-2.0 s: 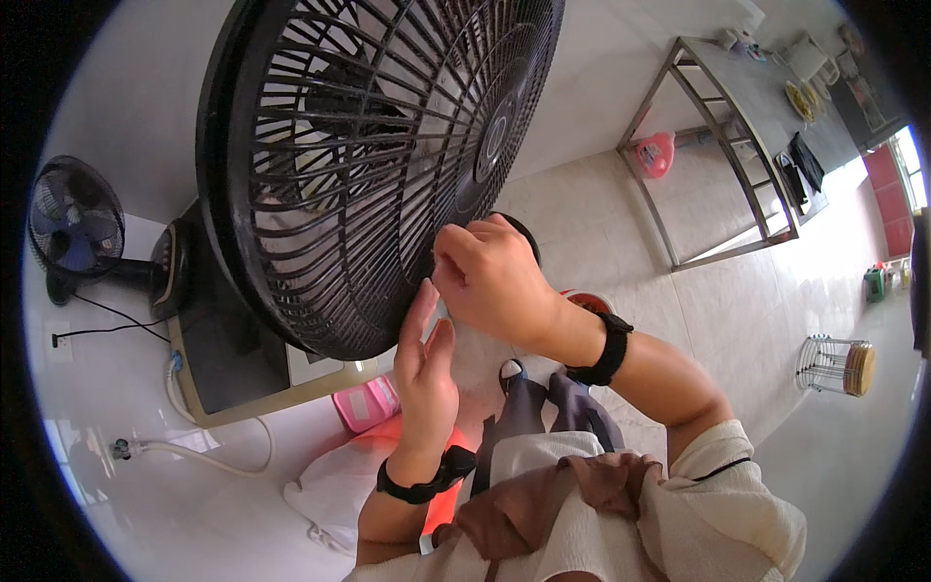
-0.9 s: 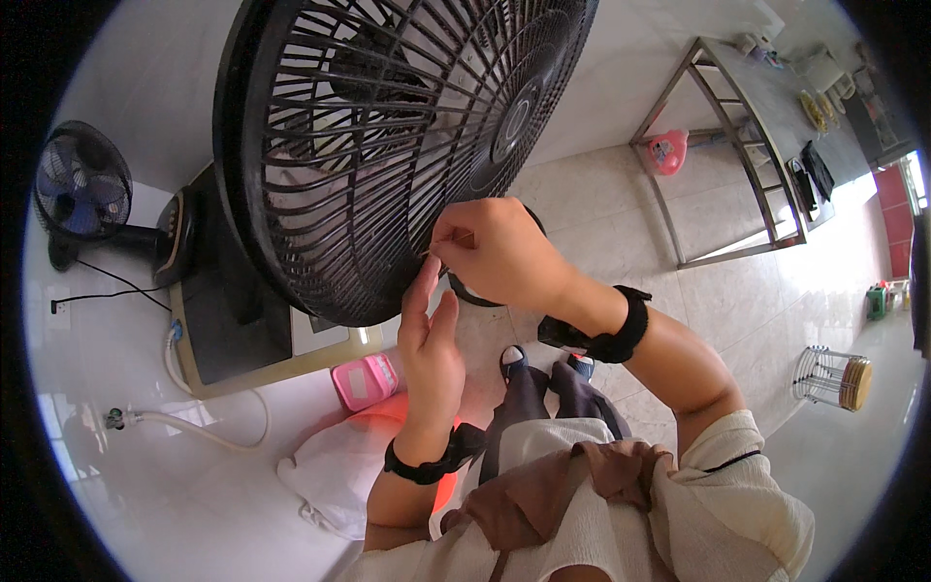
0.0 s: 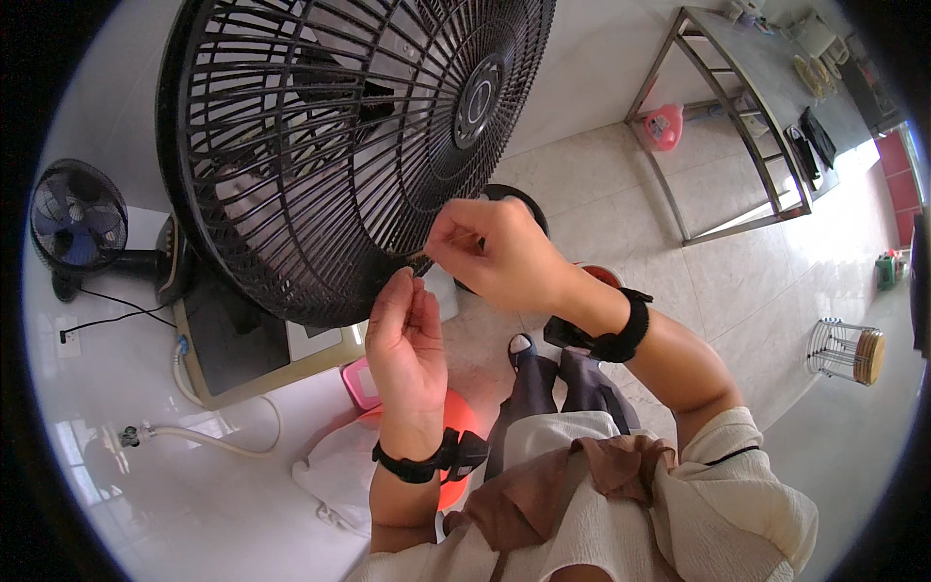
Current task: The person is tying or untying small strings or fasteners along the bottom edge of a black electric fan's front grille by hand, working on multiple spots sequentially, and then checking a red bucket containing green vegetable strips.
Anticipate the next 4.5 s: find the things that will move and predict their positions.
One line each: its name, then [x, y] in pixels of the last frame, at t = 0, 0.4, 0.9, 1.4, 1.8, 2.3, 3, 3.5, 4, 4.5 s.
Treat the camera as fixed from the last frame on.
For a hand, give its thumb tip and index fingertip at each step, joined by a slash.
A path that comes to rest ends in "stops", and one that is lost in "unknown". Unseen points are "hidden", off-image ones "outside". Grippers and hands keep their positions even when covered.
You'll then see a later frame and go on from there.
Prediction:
thin wooden toothpick: [416, 255] [397, 256] [419, 266] hidden hidden hidden [406, 240] [396, 256] stops
left hand: [399, 282]/[402, 271] [379, 279]/[399, 265] [394, 272]/[410, 260] [395, 285]/[401, 277] [395, 286]/[406, 273] [403, 281]/[410, 268] [389, 280]/[405, 263] [383, 278]/[400, 261] stops
right hand: [436, 257]/[439, 250] [417, 249]/[416, 246] [439, 266]/[444, 262] [431, 233]/[437, 233] [423, 234]/[431, 233] [426, 232]/[430, 233] [430, 241]/[431, 239] [417, 249]/[412, 246] [422, 243]/[415, 238] [424, 254]/[423, 251]

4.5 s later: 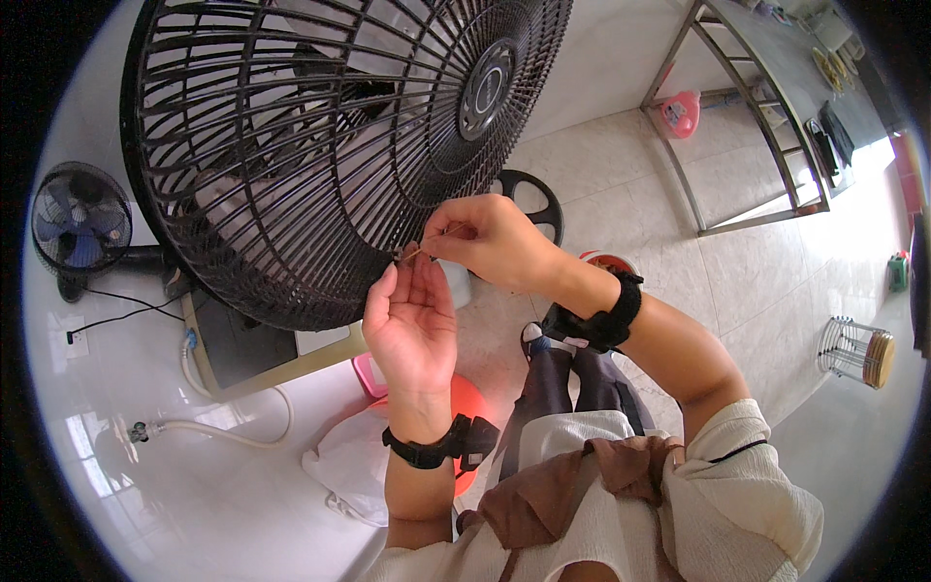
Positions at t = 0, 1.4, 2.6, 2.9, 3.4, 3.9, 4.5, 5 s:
left hand: [387, 272]/[405, 254] [385, 269]/[404, 255] [411, 269]/[417, 256] [410, 268]/[416, 253] [413, 270]/[417, 253] [409, 268]/[421, 252] stops
right hand: [435, 248]/[434, 245] [423, 244]/[425, 248] [433, 226]/[446, 224] [439, 221]/[445, 218] [429, 237]/[433, 235] [430, 242]/[431, 242] stops

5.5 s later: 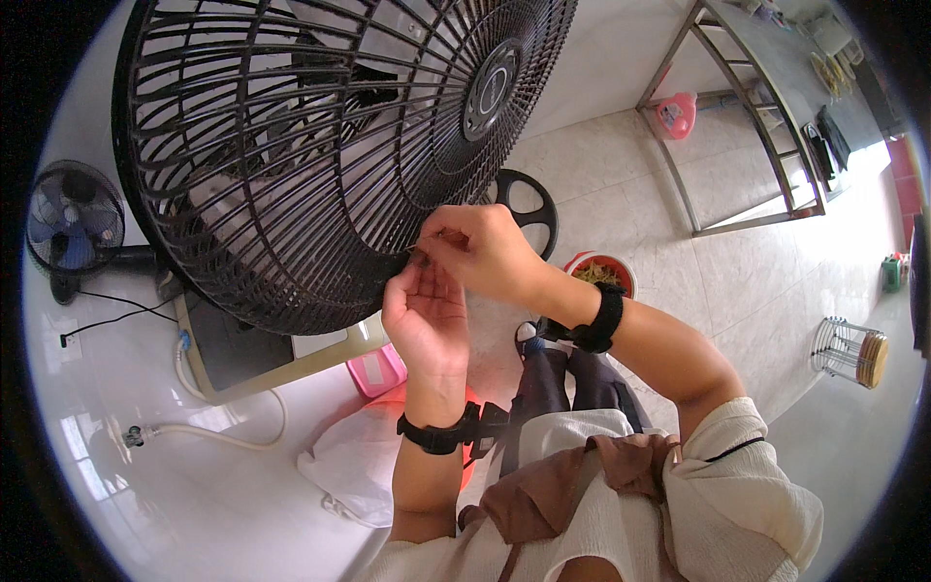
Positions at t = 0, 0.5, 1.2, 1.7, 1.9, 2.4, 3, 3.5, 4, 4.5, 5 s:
thin wooden toothpick: [413, 249] [437, 242] [417, 257] [414, 252] [406, 258] [420, 248] [409, 247] [428, 245] [410, 246] [430, 240] [430, 244]
left hand: [407, 269]/[422, 253] [406, 261]/[419, 249] [403, 270]/[419, 258] [401, 277]/[409, 271] [397, 281]/[402, 276] [400, 280]/[407, 271] [400, 279]/[406, 265] [405, 271]/[418, 255] [404, 273]/[413, 257] [408, 271]/[417, 255] [416, 265]/[431, 249]
right hand: [433, 245]/[433, 238] [450, 249]/[450, 241] [434, 261]/[433, 257] [426, 260]/[433, 261] [421, 259]/[422, 264] [438, 252]/[438, 254] [421, 249]/[415, 255] [444, 252]/[450, 243] [424, 241]/[419, 249] [449, 239]/[444, 240] [435, 234]/[441, 234]

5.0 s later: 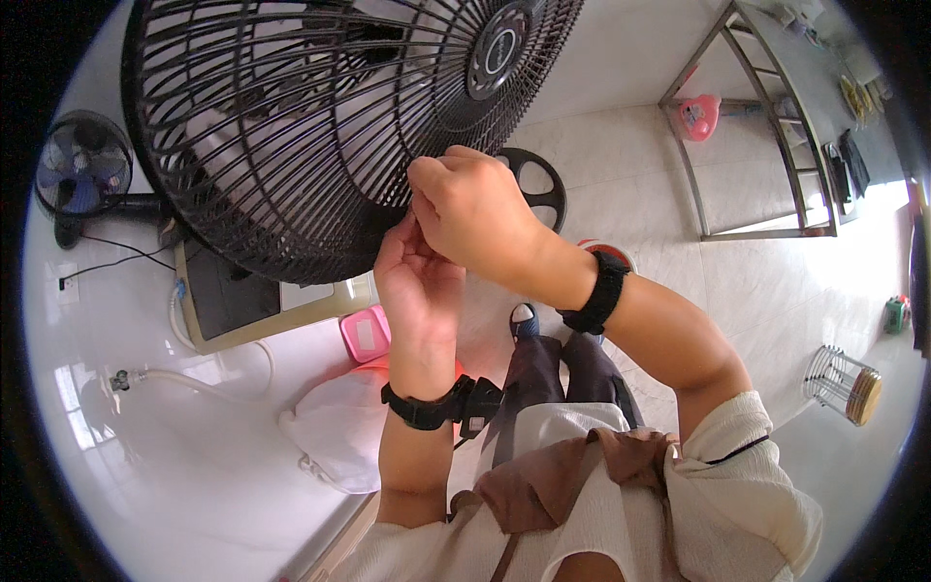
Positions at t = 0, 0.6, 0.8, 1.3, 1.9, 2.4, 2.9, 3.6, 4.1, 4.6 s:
thin wooden toothpick: [419, 203] [417, 208] [444, 221] [451, 204] hidden hidden [428, 204] [419, 203] stops
left hand: [405, 224]/[421, 209] [404, 221]/[418, 202] [418, 231]/[431, 219] [404, 259]/[413, 253] [406, 244]/[418, 238] [426, 225]/[433, 215] [427, 221]/[435, 209] [420, 220]/[435, 209] [416, 221]/[428, 211] [412, 224]/[426, 211]
right hand: [424, 192]/[430, 193] [442, 204]/[442, 200] [464, 225]/[468, 220] [468, 212]/[472, 208] [427, 208]/[444, 208] [445, 195]/[446, 195] [451, 204]/[447, 197] [435, 204]/[434, 201] stops

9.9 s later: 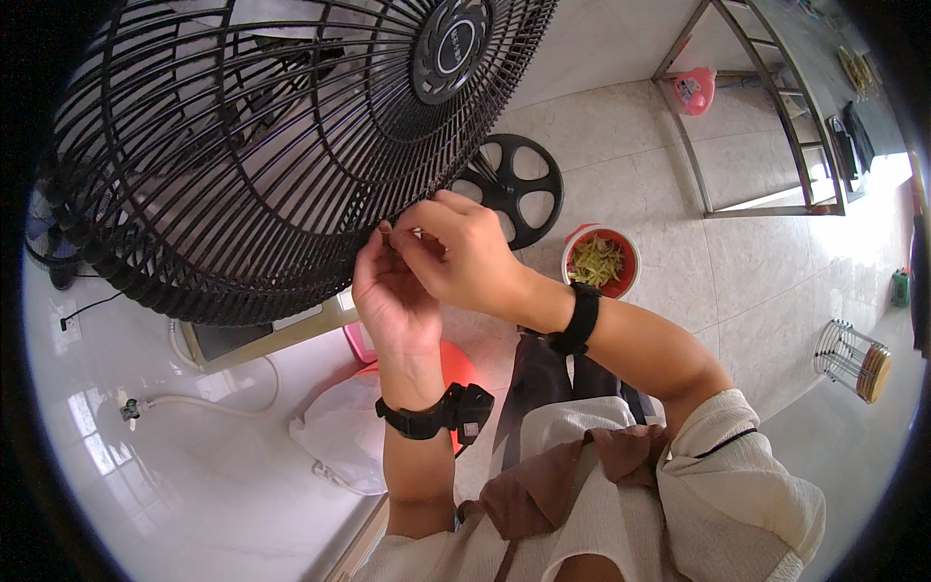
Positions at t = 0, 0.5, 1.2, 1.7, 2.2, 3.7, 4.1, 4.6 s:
thin wooden toothpick: hidden hidden [385, 221] [368, 230] [370, 226] [398, 238] [362, 230] [378, 223]
left hand: [373, 236]/[385, 227] [358, 250]/[375, 236] [360, 253]/[371, 244] [355, 259]/[369, 248] [354, 255]/[370, 246] [359, 270]/[374, 255] [344, 254]/[360, 237] [349, 245]/[364, 233]
right hand: [406, 235]/[409, 231] [380, 236]/[380, 229] [397, 225]/[404, 221] [382, 228]/[386, 234] [390, 227]/[394, 233] [418, 240]/[416, 248] [382, 229]/[390, 236] [397, 226]/[406, 228]

